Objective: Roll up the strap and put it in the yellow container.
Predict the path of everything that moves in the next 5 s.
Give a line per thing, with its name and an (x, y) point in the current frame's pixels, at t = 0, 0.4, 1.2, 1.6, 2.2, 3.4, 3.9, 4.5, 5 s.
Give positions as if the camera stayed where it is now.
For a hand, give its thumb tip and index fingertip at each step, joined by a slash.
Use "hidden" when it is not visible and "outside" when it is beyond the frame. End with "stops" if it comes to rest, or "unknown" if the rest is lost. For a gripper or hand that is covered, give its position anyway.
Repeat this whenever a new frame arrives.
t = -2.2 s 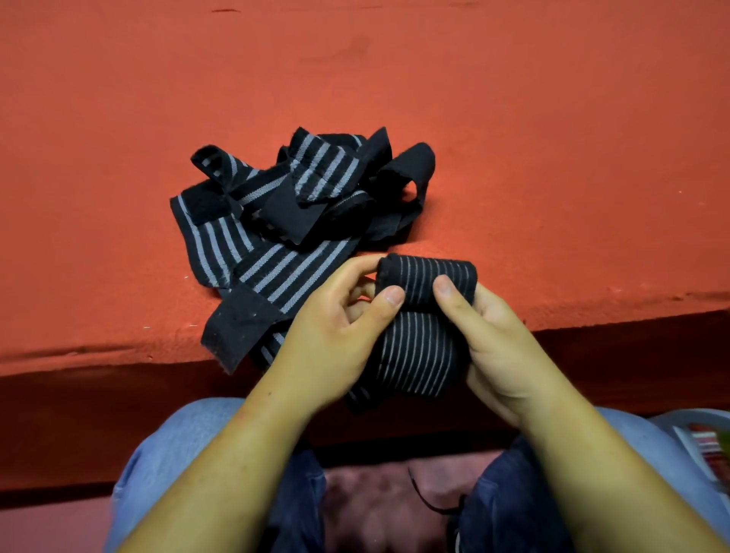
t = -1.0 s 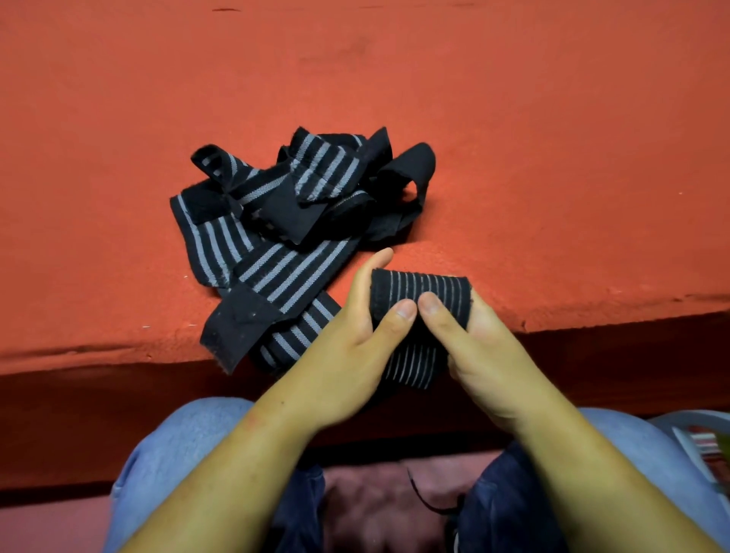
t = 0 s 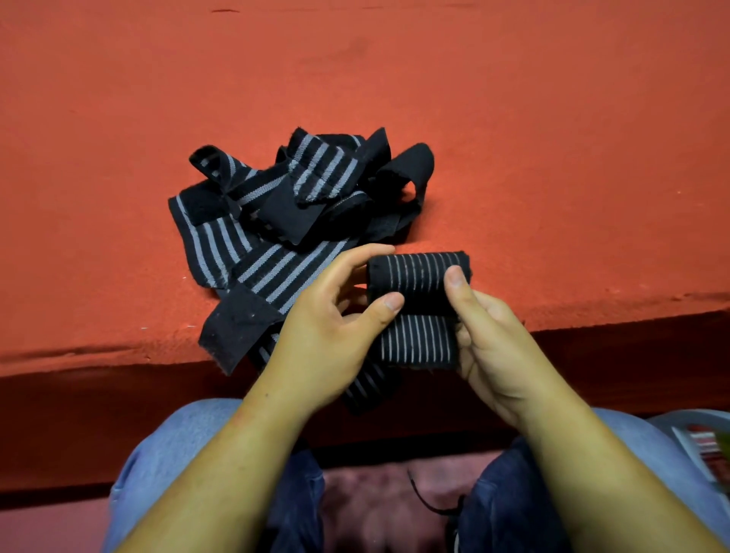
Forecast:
black strap with thin stripes: (417, 294) (429, 300) (426, 302) (483, 304) outside outside outside outside outside
left hand: (397, 298)/(399, 254) (405, 318)/(414, 272) (412, 310)/(407, 266) (446, 321)/(446, 281) outside outside outside outside outside
right hand: (449, 271)/(402, 281) (435, 285)/(419, 282) (429, 309)/(426, 277) (466, 318)/(466, 280) outside outside outside outside outside

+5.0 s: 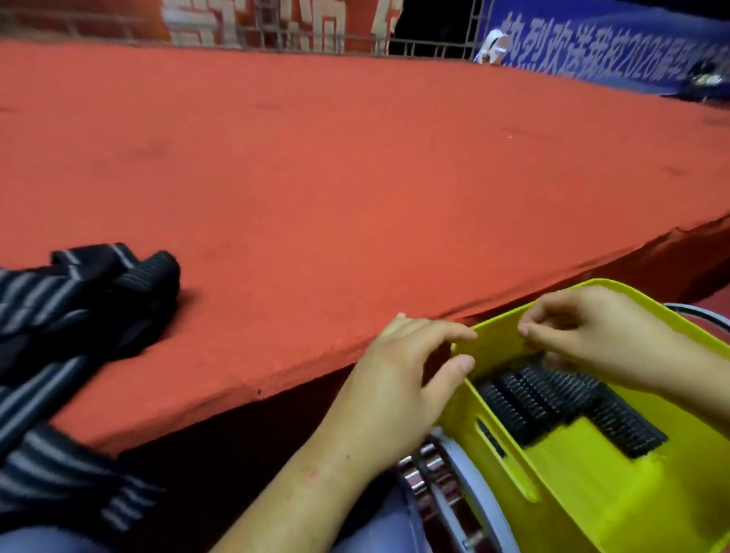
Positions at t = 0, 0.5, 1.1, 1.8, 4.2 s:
black strap with thin stripes: (143, 294) (143, 294) (143, 294) (173, 299) (213, 344)
bunch of black straps with wide grey stripes: (51, 348) (51, 348) (51, 348) (38, 345) outside
left hand: (470, 356)/(479, 336) (159, 390)/(163, 363) (17, 354)/outside (28, 352)/outside (95, 317)/(98, 320)
right hand: (521, 332)/(529, 343) (250, 335)/(244, 351) (78, 360)/(73, 365) (194, 310)/(171, 290) (229, 299)/(211, 304)

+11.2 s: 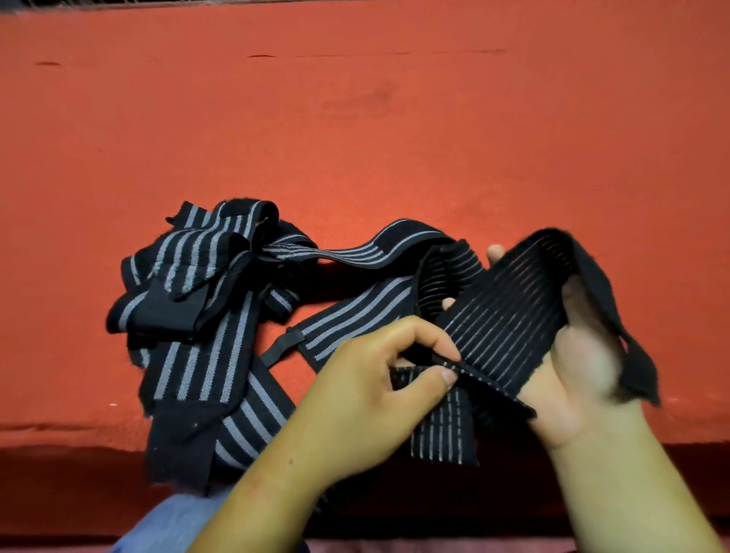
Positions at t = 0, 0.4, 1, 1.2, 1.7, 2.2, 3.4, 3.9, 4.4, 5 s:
black strap with thin stripes: (508, 325) (456, 302) (412, 306) (419, 326) (420, 320) (386, 337) (390, 376) (419, 381) (409, 389) (405, 395)
left hand: (454, 370)/(458, 359) (329, 284)/(334, 267) (339, 281)/(347, 275) (365, 303)/(377, 294) (373, 286)/(393, 283) (268, 251)/(315, 279) (341, 330)/(367, 259) (355, 288)/(382, 285) (360, 287)/(385, 282) (363, 286)/(392, 285)

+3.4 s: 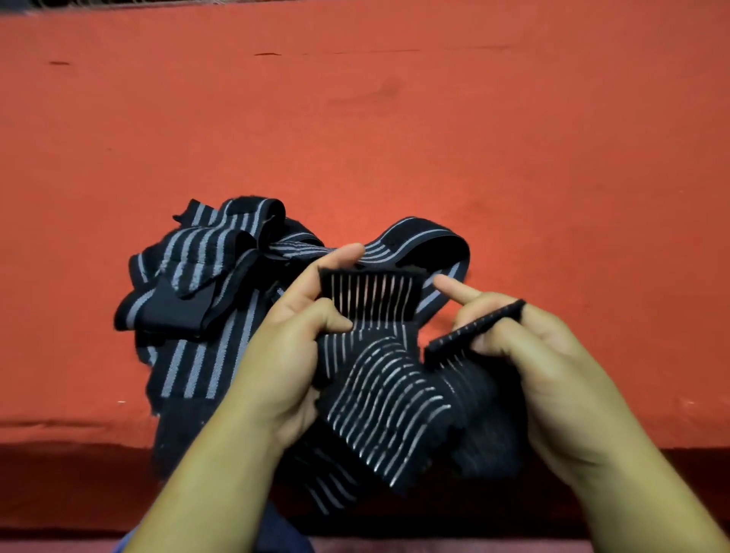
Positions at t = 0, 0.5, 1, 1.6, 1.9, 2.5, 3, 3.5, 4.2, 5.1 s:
black strap with thin stripes: (399, 376) (429, 382) (418, 390) (415, 396) (421, 378) (419, 379) (423, 380) (429, 380) (417, 371) (429, 387)
left hand: (348, 329)/(376, 257) (363, 286)/(391, 284) (369, 286)/(394, 280) (371, 285)/(400, 284) (369, 283)/(408, 275) (389, 288)/(429, 274) (375, 280)/(426, 275) (409, 300)/(428, 297) (386, 298)/(396, 275) (406, 316)/(417, 305)
right hand: (475, 350)/(454, 346) (441, 314)/(433, 322) (414, 339)/(384, 348) (437, 315)/(410, 319) (447, 310)/(437, 300) (444, 302)/(434, 300) (449, 302)/(445, 309) (464, 309)/(451, 298) (439, 320)/(414, 338) (451, 311)/(424, 310)

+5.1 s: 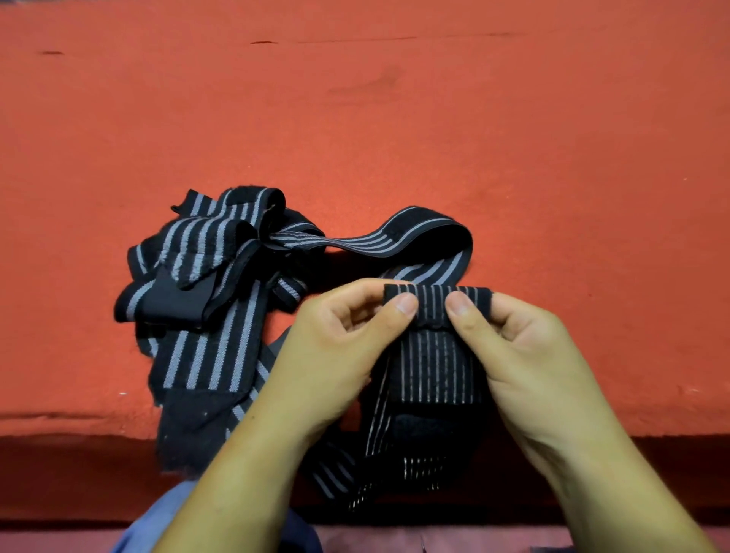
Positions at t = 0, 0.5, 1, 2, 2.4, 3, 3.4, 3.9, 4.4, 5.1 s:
black strap with thin stripes: (433, 376) (434, 367) (428, 368) (441, 364) (474, 352) (470, 378) (443, 364) (429, 370) (436, 377) (436, 377)
left hand: (410, 306)/(421, 295) (408, 304)/(417, 288) (396, 295)/(402, 269) (414, 302)/(416, 264) (460, 356)/(436, 345) (458, 393)/(478, 399) (411, 306)/(411, 270) (391, 297)/(402, 273) (401, 286)/(416, 275) (416, 316)/(422, 289)
right hand: (455, 300)/(427, 299) (457, 299)/(426, 309) (458, 297)/(405, 314) (471, 277)/(442, 269) (537, 260)/(494, 256) (526, 267)/(484, 263) (468, 286)/(436, 279) (480, 277)/(403, 296) (461, 288)/(420, 296) (465, 285)/(426, 294)

